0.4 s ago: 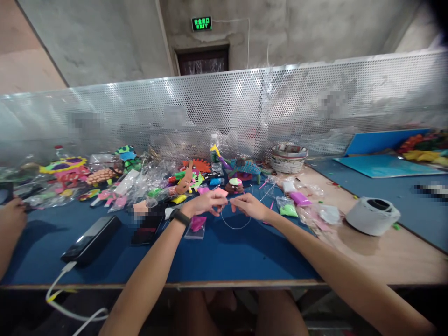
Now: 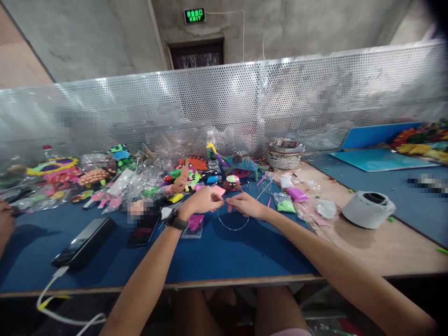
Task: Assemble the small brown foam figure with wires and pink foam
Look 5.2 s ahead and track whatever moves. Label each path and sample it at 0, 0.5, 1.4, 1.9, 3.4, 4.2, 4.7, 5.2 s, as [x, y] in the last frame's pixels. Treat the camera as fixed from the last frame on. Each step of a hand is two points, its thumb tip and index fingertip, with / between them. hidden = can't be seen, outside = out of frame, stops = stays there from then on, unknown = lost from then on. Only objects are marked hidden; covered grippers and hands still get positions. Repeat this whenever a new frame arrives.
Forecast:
thin silver wire loop: [232, 217] [234, 212] [234, 205] [230, 203] [233, 204] [230, 208] [227, 215] [228, 217]
left hand: [225, 205]/[224, 208] [223, 199]/[223, 203] [227, 191]/[228, 193] [225, 189]/[227, 194] [228, 189]/[228, 193] [229, 193]/[228, 193] [228, 201]/[230, 203] unknown
right hand: [225, 199]/[229, 211] [228, 197]/[229, 209] [232, 191]/[229, 196] [230, 194]/[229, 201] [230, 193]/[228, 198] [230, 193]/[229, 200] [231, 201]/[231, 202] [234, 206]/[232, 207]

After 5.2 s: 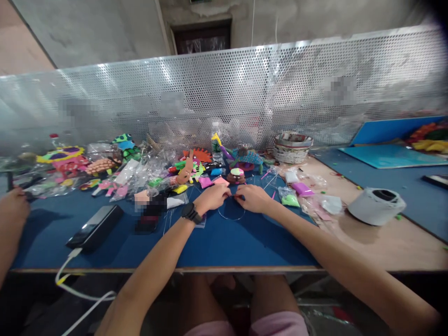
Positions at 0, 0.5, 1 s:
right hand: [238, 199]/[236, 200] [237, 199]/[234, 197] [239, 192]/[234, 191]

